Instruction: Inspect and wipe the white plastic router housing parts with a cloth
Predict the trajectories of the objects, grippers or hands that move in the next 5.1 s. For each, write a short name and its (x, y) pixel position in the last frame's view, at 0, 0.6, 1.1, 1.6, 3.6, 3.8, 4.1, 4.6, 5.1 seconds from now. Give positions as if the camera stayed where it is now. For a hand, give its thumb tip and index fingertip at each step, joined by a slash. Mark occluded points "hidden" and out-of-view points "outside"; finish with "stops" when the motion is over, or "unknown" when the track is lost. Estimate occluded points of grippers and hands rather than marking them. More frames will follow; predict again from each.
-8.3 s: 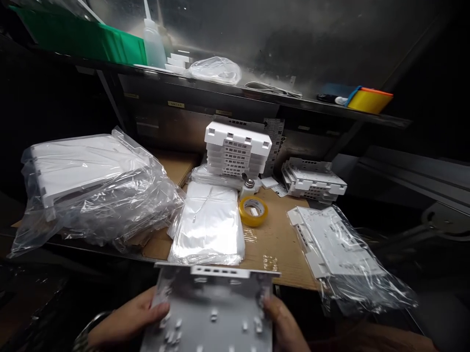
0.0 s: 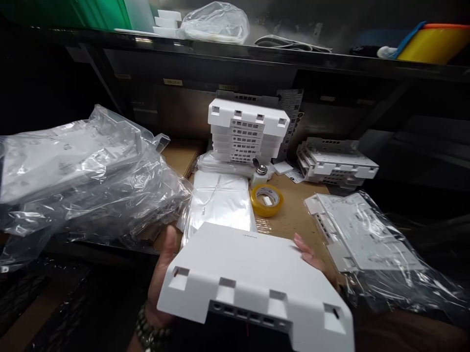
white router housing: (253, 279) (228, 250) (225, 258) (217, 255) hidden (207, 231) stops
small white wiping cloth: (267, 200) (267, 200) (267, 200) (267, 200) (265, 167) (264, 165) (263, 167) (233, 201) (209, 231)
left hand: (177, 232)/(213, 227) (145, 245)/(180, 231) (170, 236)/(185, 234) (205, 261)/(203, 260) unknown

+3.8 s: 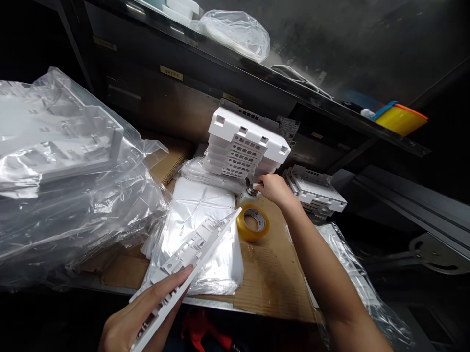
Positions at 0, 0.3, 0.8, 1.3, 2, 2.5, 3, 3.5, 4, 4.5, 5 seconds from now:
white router housing: (187, 266) (186, 268) (186, 268) (188, 270) (187, 269) (187, 270) (189, 265) (192, 259) (187, 258) (219, 259) (222, 259)
small white wiping cloth: (256, 186) (254, 187) (232, 236) (195, 277) (202, 259) (227, 232) (221, 242) (188, 280) (262, 209) (289, 266) outside
right hand: (255, 188)/(257, 186) (258, 187)/(253, 188) (236, 237)/(235, 237) (203, 280)/(199, 275) (210, 264)/(204, 262) (231, 234)/(225, 236) (229, 239)/(222, 241) (192, 288)/(183, 287) (259, 210)/(257, 211) (285, 272)/(275, 265) outside/(215, 343)

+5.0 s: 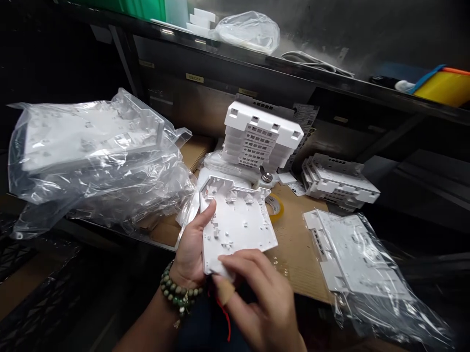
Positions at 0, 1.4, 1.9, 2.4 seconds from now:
white router housing: (235, 225) hidden hidden (235, 256)
small white wiping cloth: (219, 271) (287, 245) (295, 223) (307, 220)
right hand: (229, 276)/(225, 263) (299, 253)/(293, 246) (312, 230)/(308, 222) (312, 222)/(309, 217)

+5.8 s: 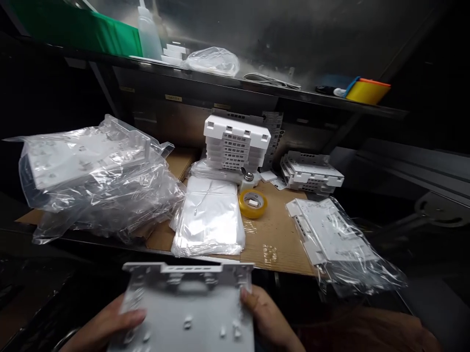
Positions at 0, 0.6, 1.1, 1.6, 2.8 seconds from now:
white router housing: (187, 311) (317, 252) (305, 252) (300, 255) (235, 279)
clear plastic bag: (209, 217) (216, 211) (216, 211) (215, 215) (215, 207)
left hand: (145, 303)/(150, 282) (213, 236)/(210, 226) (219, 249)/(221, 232) (207, 225)/(209, 234) (230, 235)/(224, 228)
right hand: (242, 292)/(220, 295) (347, 274)/(327, 261) (336, 271)/(324, 263) (330, 272)/(319, 264) (277, 259)/(261, 255)

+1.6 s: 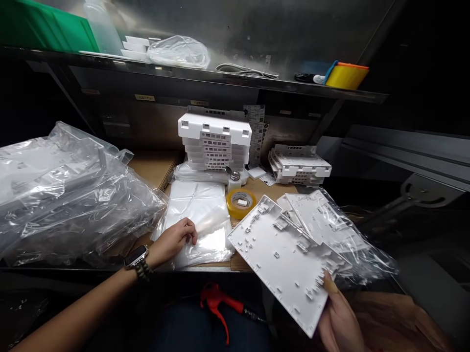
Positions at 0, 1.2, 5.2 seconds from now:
white router housing: (286, 259) (216, 299) (315, 222)
clear plastic bag: (197, 223) (196, 215) (329, 238)
left hand: (191, 234)/(194, 243) (215, 243)/(209, 235) unknown
right hand: (322, 268)/(311, 260) (264, 264)/(250, 260) unknown

